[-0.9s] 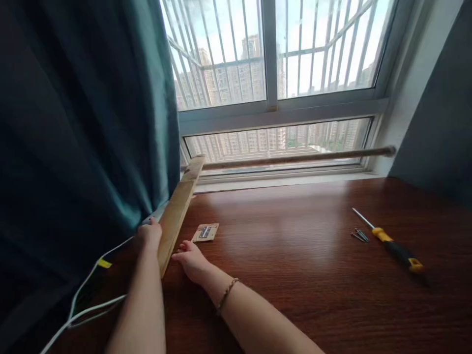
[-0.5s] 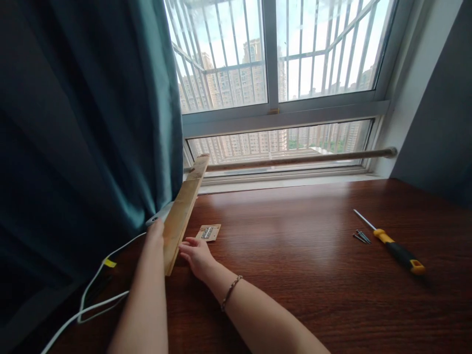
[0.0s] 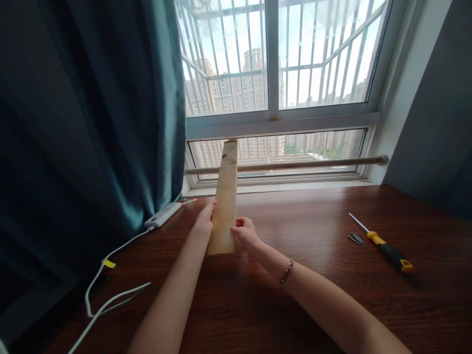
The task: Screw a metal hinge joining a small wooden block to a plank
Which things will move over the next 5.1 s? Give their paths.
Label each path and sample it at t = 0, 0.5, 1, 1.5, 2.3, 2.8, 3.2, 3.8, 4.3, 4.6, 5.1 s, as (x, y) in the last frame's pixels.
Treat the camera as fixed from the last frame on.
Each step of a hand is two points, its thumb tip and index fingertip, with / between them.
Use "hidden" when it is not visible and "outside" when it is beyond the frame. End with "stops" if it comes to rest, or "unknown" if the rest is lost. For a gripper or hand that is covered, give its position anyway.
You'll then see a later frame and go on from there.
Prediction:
long wooden plank: (226, 193) (294, 213) (302, 219) stops
small wooden block: (209, 233) (209, 233) (209, 233) (209, 233) (215, 232) (260, 244) (261, 236) (261, 233) (259, 230) (261, 220) (276, 201)
metal hinge: (208, 234) (208, 234) (208, 234) (208, 234) (212, 233) (234, 235) (257, 236) (269, 242) (270, 236) (275, 221) (290, 199)
right hand: (231, 229)/(233, 223) (313, 250)/(307, 243) (330, 260)/(319, 251) (331, 265)/(321, 257) (273, 234)/(272, 222) (261, 249)/(262, 246) (267, 245)/(269, 232) (264, 242)/(269, 232) (266, 235)/(274, 231) (271, 221)/(274, 217) (287, 200)/(287, 197)

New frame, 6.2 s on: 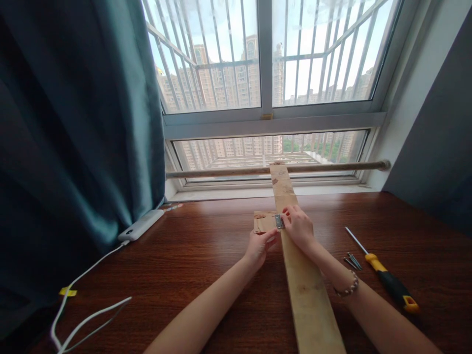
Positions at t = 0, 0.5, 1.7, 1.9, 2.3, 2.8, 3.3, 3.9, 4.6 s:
right hand: (285, 215)/(284, 215) (284, 227)/(283, 220) (327, 226)/(326, 228) (358, 248)/(353, 249) (357, 251)/(353, 253) (342, 238)/(339, 240) (280, 214)/(280, 216) (279, 211)/(276, 215) (276, 215)/(278, 219)

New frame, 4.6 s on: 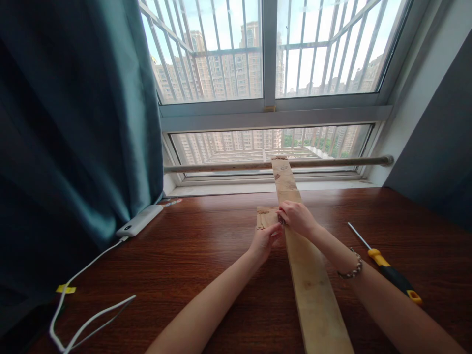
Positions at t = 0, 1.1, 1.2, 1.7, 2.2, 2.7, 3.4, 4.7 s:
left hand: (281, 225)/(280, 218) (281, 227)/(281, 224) (281, 227)/(281, 223) (280, 226)/(281, 221) (275, 232)/(277, 228) (279, 224)/(280, 223) stops
right hand: (279, 211)/(282, 214) (367, 253)/(378, 257) (363, 246)/(370, 247) (285, 233)/(275, 221) (281, 229)/(276, 226) (278, 230)/(275, 223) (356, 248)/(352, 249) (286, 212)/(284, 216)

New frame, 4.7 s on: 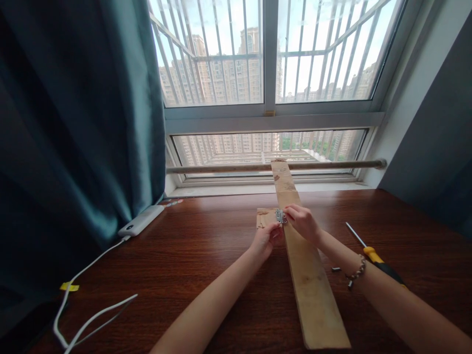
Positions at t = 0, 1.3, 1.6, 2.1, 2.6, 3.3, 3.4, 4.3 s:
yellow and black screwdriver: (379, 264) (379, 264) (379, 264) (379, 264) (379, 264) (379, 264) (382, 263) (344, 274)
left hand: (280, 224)/(279, 221) (281, 223)/(278, 221) (281, 223)/(279, 219) (280, 225)/(283, 222) (280, 227)/(282, 228) (275, 255)/(275, 252) (275, 268)/(273, 260) (299, 288)/(314, 271)
right hand: (286, 212)/(284, 216) (288, 210)/(285, 213) (285, 211)/(281, 211) (287, 211)/(283, 204) (322, 216)/(318, 211) (361, 271)/(352, 266) (357, 261)/(353, 262) (361, 305)/(349, 274)

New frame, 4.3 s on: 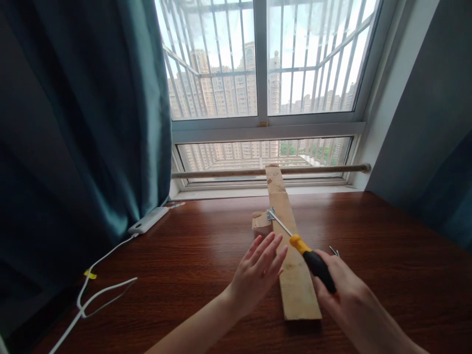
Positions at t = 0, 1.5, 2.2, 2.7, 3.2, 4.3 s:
yellow and black screwdriver: (306, 252) (221, 174) (240, 209) (243, 210) (243, 209) (238, 202)
left hand: (276, 266)/(286, 252) (228, 174)/(223, 175) (253, 207)/(250, 213) (256, 214)/(252, 213) (255, 210)/(251, 210) (249, 200)/(246, 203)
right hand: (320, 276)/(313, 253) (265, 205)/(262, 208) (263, 200)/(260, 203) (275, 228)/(275, 195) (272, 227)/(272, 195) (270, 223)/(270, 203)

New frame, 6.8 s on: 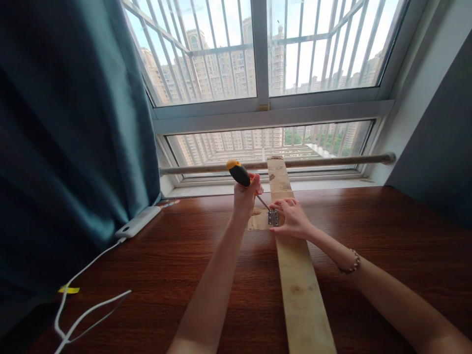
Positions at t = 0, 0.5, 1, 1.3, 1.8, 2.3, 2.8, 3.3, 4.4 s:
left hand: (260, 176)/(255, 178) (259, 177)/(256, 179) (266, 180)/(262, 182) (261, 178)/(256, 178) (262, 178)/(259, 179) (270, 190)/(260, 188) (269, 187)/(260, 188) (269, 187)/(258, 180) (266, 188)/(261, 180)

